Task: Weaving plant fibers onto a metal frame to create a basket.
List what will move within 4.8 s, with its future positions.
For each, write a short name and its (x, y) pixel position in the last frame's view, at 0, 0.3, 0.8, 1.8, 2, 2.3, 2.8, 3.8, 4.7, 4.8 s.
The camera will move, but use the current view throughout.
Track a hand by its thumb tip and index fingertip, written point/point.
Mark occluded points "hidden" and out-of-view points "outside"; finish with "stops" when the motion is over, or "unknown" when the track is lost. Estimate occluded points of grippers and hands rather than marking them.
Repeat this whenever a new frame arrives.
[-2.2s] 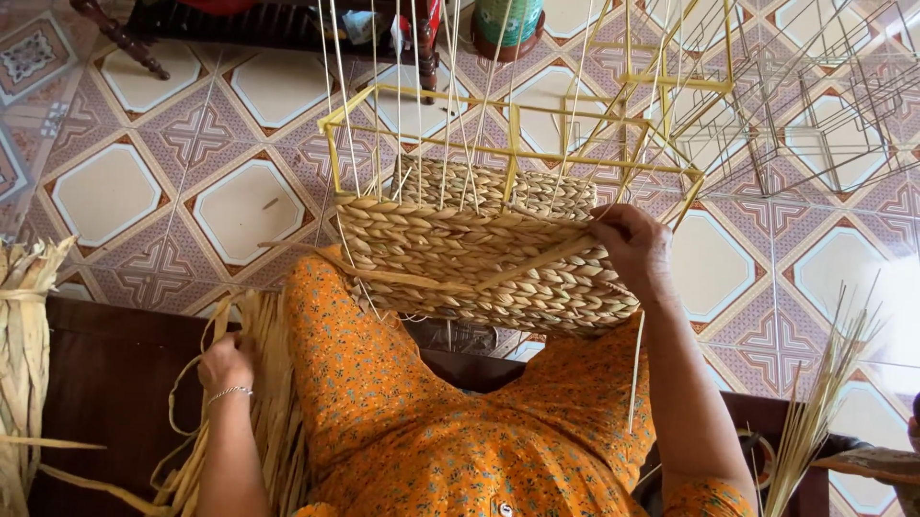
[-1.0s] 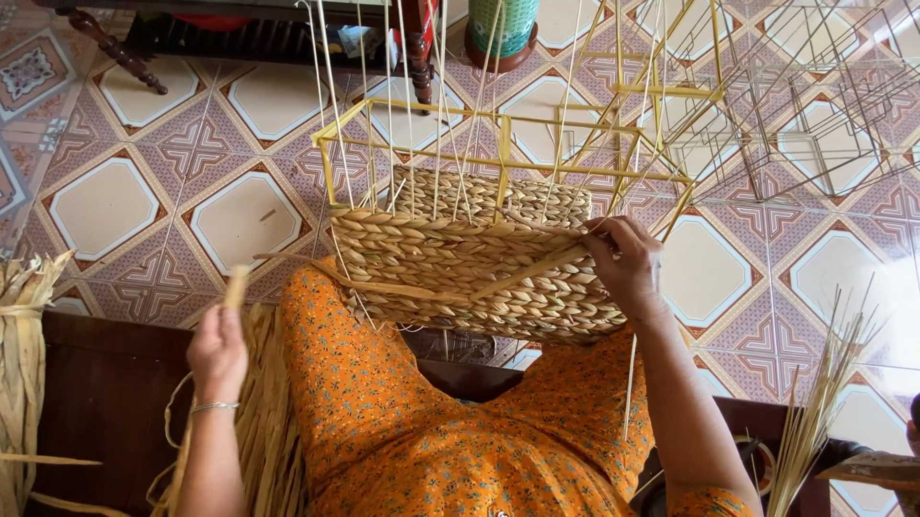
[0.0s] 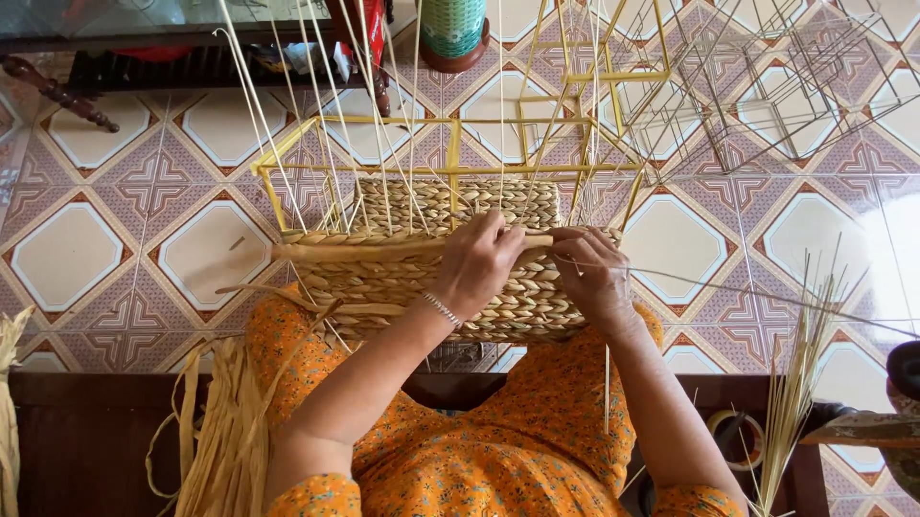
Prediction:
dried plant fiber strand: (410, 247) (391, 238) (390, 238) (388, 246) (393, 254) (355, 323) (365, 260) (330, 215) (349, 341) (305, 240)
left hand: (526, 243)/(519, 232) (530, 231)/(526, 225) (511, 280)/(504, 262) (532, 215)/(530, 204) (482, 227)/(497, 225) (481, 266)/(498, 256) (437, 242)/(441, 246) (492, 255)/(502, 244) (449, 274)/(474, 255) (455, 263)/(458, 231)
right hand: (550, 252)/(554, 248) (549, 247)/(554, 245) (545, 221)/(543, 210) (541, 234)/(537, 227) (535, 227)/(533, 220) (521, 230)/(522, 232) (527, 223)/(531, 225) (518, 229)/(516, 224) (498, 226)/(503, 232) (500, 233)/(498, 230)

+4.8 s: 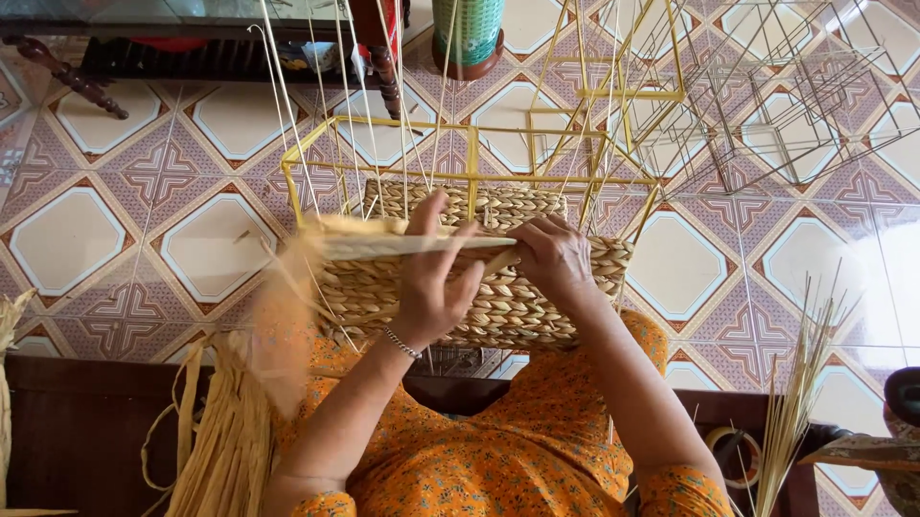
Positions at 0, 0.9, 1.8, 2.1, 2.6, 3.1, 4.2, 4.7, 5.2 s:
dried plant fiber strand: (323, 233) (371, 240) (359, 283) (343, 309) (351, 253) (353, 284) (428, 81) (587, 163) (561, 204)
left hand: (473, 265)/(479, 233) (443, 273)/(448, 259) (471, 209)/(473, 208) (448, 246)/(476, 261) (422, 235)/(417, 237) (415, 261)/(420, 256) (473, 225)/(480, 217) (477, 218)/(482, 200) (443, 238)/(448, 222)
right hand: (515, 238)/(514, 235) (512, 232)/(506, 220) (517, 230)/(517, 223) (499, 230)/(502, 231) (506, 223)/(507, 225) (503, 218)/(506, 227) (501, 214)/(500, 201) (489, 231)/(491, 218) (510, 224)/(515, 202)

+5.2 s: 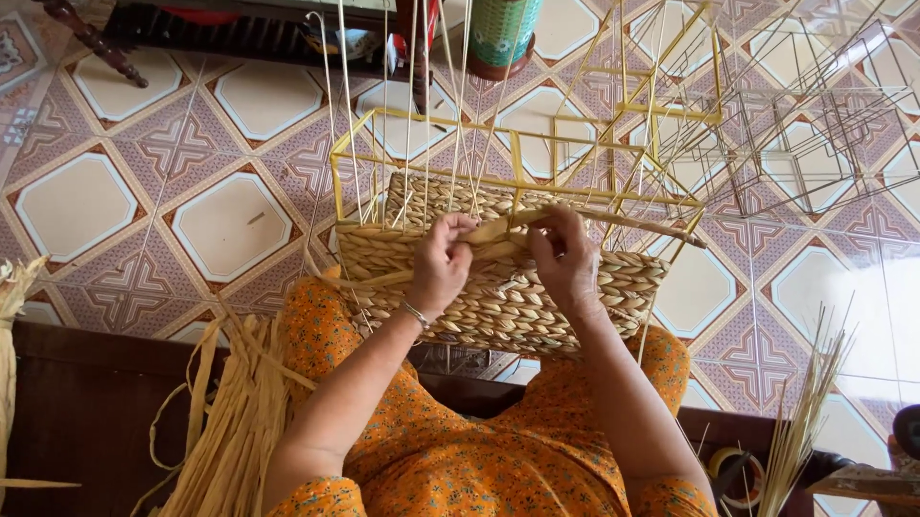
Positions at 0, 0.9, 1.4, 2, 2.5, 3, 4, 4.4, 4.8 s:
dried plant fiber strand: (589, 214) (450, 220) (349, 241) (366, 185) (369, 220) (359, 258) (346, 243) (358, 240) (366, 270)
left hand: (466, 238)/(473, 223) (439, 235)/(442, 230) (421, 272)/(408, 259) (480, 230)/(480, 232) (477, 263)/(489, 269) (425, 238)/(438, 237) (470, 245)/(476, 235) (493, 216)/(490, 208) (461, 251)/(461, 224)
right hand: (536, 230)/(544, 209) (517, 246)/(519, 235) (519, 246)/(503, 226) (514, 233)/(515, 227) (509, 228)/(510, 226) (501, 230)/(502, 237) (501, 230)/(501, 226) (505, 233)/(505, 229) (488, 236)/(486, 233)

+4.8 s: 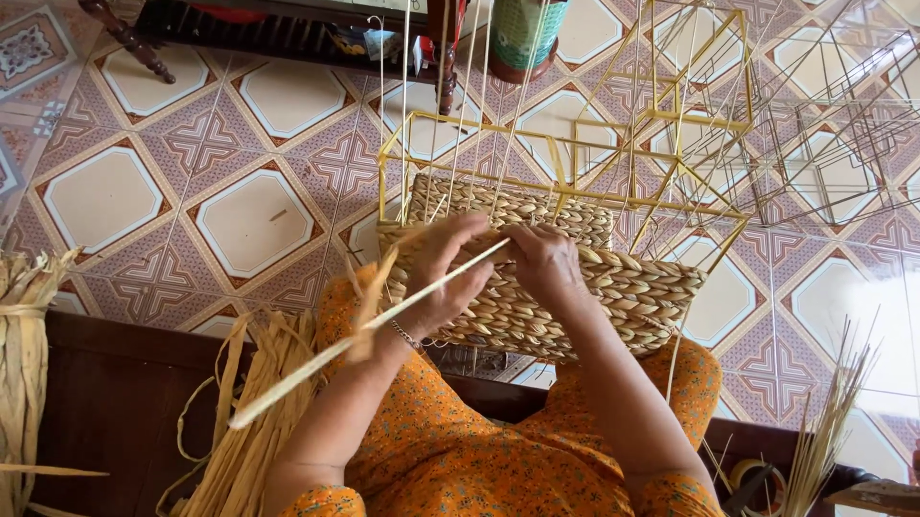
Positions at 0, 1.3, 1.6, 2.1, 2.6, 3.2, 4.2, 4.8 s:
dried plant fiber strand: (385, 270) (423, 171) (404, 254) (379, 259) (426, 242) (390, 147) (431, 241) (412, 232)
left hand: (482, 253)/(483, 226) (484, 232)/(484, 221) (493, 203)/(486, 204) (457, 241)/(451, 213) (442, 263)/(434, 251) (463, 236)/(463, 226) (414, 230)/(415, 229) (398, 232)/(403, 227)
right hand: (508, 238)/(506, 236) (506, 234)/(507, 231) (510, 233)/(509, 228) (492, 235)/(491, 235) (494, 222)/(490, 218) (484, 231)/(487, 225) (475, 225)/(473, 230) (456, 234)/(456, 226)

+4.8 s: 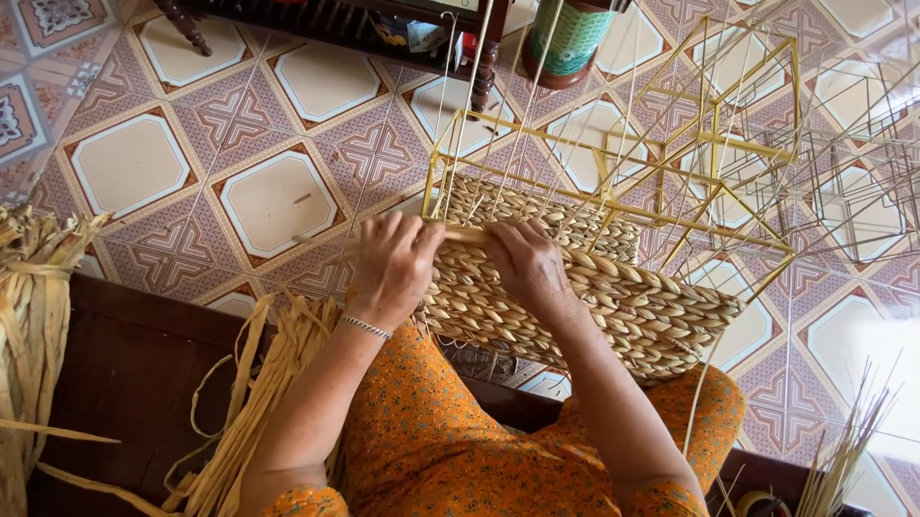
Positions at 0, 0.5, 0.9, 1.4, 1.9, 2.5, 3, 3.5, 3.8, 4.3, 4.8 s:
dried plant fiber strand: (446, 231) (409, 205) (378, 215) (446, 230) (439, 228) (433, 195) (426, 220) (420, 224) (407, 216) (426, 199) (413, 216)
left hand: (431, 230)/(437, 225) (484, 211)/(492, 191) (449, 243)/(467, 251) (428, 225)/(429, 219) (454, 237)/(445, 231) (463, 204)/(464, 209) (427, 218)/(417, 203) (420, 262)/(412, 245) (404, 206)/(411, 198) (444, 197)/(450, 192) (419, 213)/(410, 201)
right hand: (490, 238)/(491, 230) (505, 234)/(506, 227) (490, 224)/(492, 226) (492, 219)/(493, 225) (478, 223)/(475, 213) (491, 223)/(494, 214) (472, 222)/(473, 221) (477, 206)/(479, 206) (449, 225)/(451, 222) (468, 210)/(467, 209) (451, 211)/(454, 215)

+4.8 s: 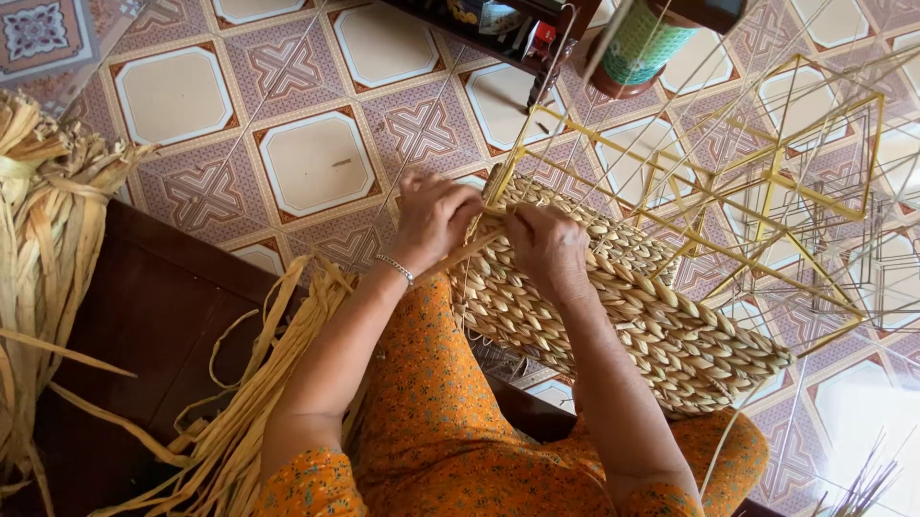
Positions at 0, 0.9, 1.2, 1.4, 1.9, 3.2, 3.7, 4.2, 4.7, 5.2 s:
dried plant fiber strand: (486, 213) (437, 208) (436, 209) (437, 209) (434, 206) (444, 203) stops
dried plant fiber strand: hidden hidden hidden (291, 289) (278, 306) (223, 315) (386, 241) (392, 215) (414, 238) (366, 226)
left hand: (482, 208)/(475, 195) (355, 292)/(346, 287) (324, 277)/(323, 271) (350, 282)/(329, 279) (269, 293)/(268, 289) (248, 281)/(251, 283) (387, 204)/(407, 205) (315, 139)/(342, 141) (290, 196)/(206, 172) (433, 228)/(438, 231)
right hand: (515, 212)/(515, 217) (515, 211)/(515, 203) (516, 212)/(516, 205) (516, 211)/(518, 205) (516, 210)/(516, 203) (517, 217)/(517, 209) (533, 223)/(534, 222) (451, 288)/(445, 295) (481, 269)/(486, 257) (521, 236)/(523, 225)

